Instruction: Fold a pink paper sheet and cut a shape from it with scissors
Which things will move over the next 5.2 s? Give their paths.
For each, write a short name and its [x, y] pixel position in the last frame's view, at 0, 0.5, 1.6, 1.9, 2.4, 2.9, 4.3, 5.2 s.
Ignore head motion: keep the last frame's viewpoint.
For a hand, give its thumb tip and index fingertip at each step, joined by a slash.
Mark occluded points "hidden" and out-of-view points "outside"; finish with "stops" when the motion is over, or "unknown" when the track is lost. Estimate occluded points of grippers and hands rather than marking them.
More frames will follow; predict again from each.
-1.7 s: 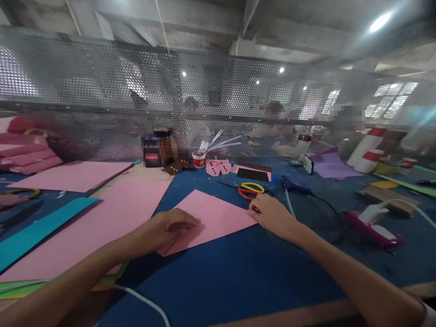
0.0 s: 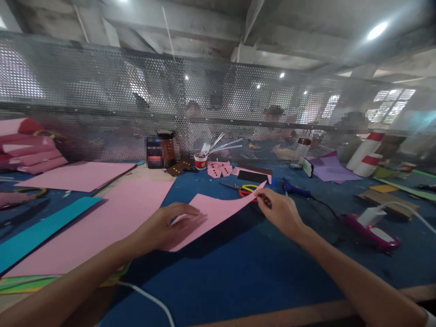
folded pink paper sheet: [211, 214] [239, 200] [231, 213] [228, 225] [223, 232] [225, 232] [233, 216] [233, 223]
left hand: [193, 220]/[201, 215] [184, 202]/[189, 197] [163, 185]/[174, 186] [165, 187]/[175, 189] [168, 195]/[170, 197] [166, 192]/[167, 198] [171, 192]/[173, 194] [172, 203]/[175, 204]
right hand: [261, 199]/[256, 196] [283, 172]/[283, 168] [193, 171]/[187, 175] [182, 189]/[179, 190] [169, 194]/[175, 193] [184, 192]/[191, 193] [257, 182]/[255, 184] [255, 185]/[254, 188]

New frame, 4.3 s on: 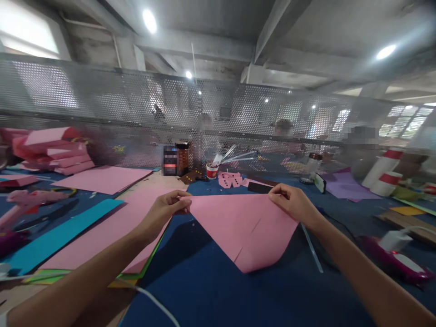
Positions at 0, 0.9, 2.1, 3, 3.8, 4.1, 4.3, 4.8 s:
folded pink paper sheet: [249, 227] [249, 235] [259, 210] [230, 220] [228, 218] [230, 220] [230, 223] [229, 230]
left hand: [192, 200]/[192, 202] [190, 210]/[193, 212] [187, 204]/[187, 206] [204, 210]/[207, 205] [203, 216]/[206, 211] [201, 215]/[206, 214] [202, 217]/[207, 214] [204, 227]/[208, 222]
right hand: [271, 195]/[269, 197] [270, 198]/[269, 201] [287, 185]/[286, 186] [255, 204]/[255, 205] [259, 207]/[251, 206] [269, 221]/[253, 208] [268, 230]/[255, 211] [270, 233]/[256, 232]

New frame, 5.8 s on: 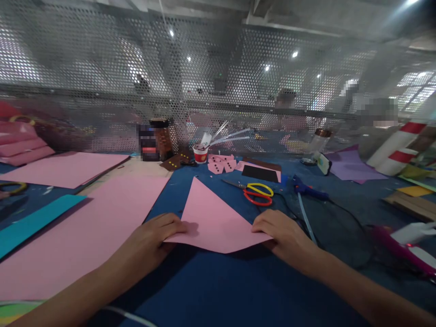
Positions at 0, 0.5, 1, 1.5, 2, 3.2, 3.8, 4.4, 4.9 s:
left hand: [173, 238]/[194, 230] [178, 239]/[194, 234] [185, 233]/[186, 230] [187, 230]/[178, 237] [187, 229]/[178, 237] [185, 230]/[190, 220] [200, 278]/[213, 241] unknown
right hand: [261, 233]/[254, 234] [258, 236]/[254, 237] [253, 233]/[252, 223] [251, 230]/[254, 227] [251, 230]/[260, 231] stops

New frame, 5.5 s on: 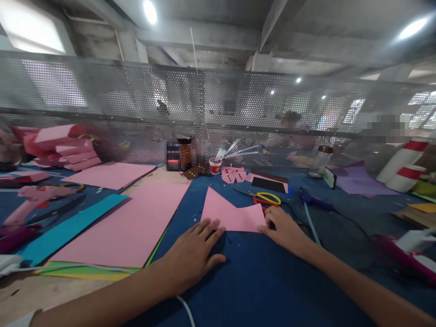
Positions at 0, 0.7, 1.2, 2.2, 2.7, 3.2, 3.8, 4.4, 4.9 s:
folded pink paper sheet: [229, 215] [229, 214] [231, 213] [230, 213] [228, 213] [230, 213] [232, 213] [231, 207] [231, 207]
left hand: [225, 259]/[226, 229] [225, 259]/[230, 228] [236, 253]/[240, 229] [257, 258]/[253, 234] [255, 259]/[251, 234] [253, 256]/[252, 234] [251, 254]/[254, 235] [244, 226]/[247, 227] [244, 226]/[247, 225]
right hand: [260, 227]/[270, 229] [262, 228]/[269, 225] [266, 227]/[266, 227] [256, 225]/[255, 227] [255, 229]/[253, 227] [267, 230]/[260, 228] [275, 227]/[264, 227] [262, 229]/[257, 227] [262, 229]/[257, 227]

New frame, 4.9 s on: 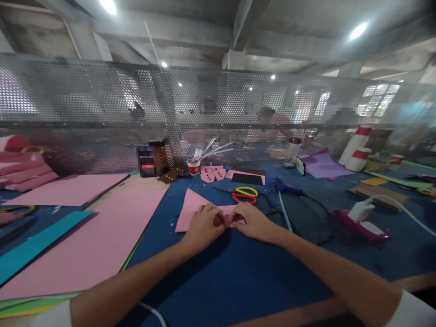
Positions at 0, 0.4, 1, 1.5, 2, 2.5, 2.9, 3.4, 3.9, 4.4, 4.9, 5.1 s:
left hand: [219, 223]/[223, 221] [222, 223]/[223, 221] [220, 223]/[222, 221] [215, 224]/[219, 221] [212, 223]/[216, 218] [208, 224]/[210, 218] [210, 223]/[210, 218] [208, 226]/[210, 217] [207, 226]/[211, 217] [207, 228]/[205, 207] [203, 224]/[205, 209] [206, 228]/[204, 209]
right hand: [237, 223]/[232, 222] [237, 223]/[232, 223] [237, 223]/[232, 222] [236, 223]/[232, 222] [237, 223]/[232, 222] [229, 221]/[225, 223] [218, 226]/[215, 223] [221, 226]/[218, 225] [225, 226]/[220, 225] stops

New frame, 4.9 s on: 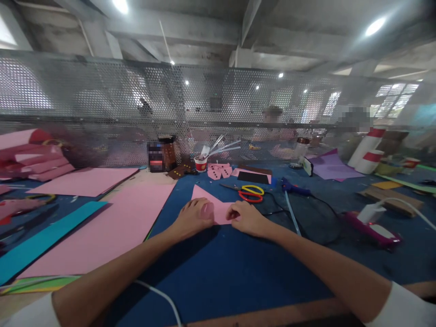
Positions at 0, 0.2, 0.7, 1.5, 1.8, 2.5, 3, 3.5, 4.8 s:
left hand: [211, 219]/[212, 204] [214, 222]/[212, 204] [211, 220]/[212, 204] [211, 219]/[210, 203] [211, 220]/[210, 202] [209, 221]/[210, 202] [206, 221]/[209, 201] [202, 222]/[208, 202] [195, 223]/[204, 201]
right hand: [235, 222]/[228, 219] [235, 221]/[229, 219] [236, 221]/[229, 219] [238, 222]/[230, 220] [239, 221]/[231, 220] [245, 220]/[234, 220] stops

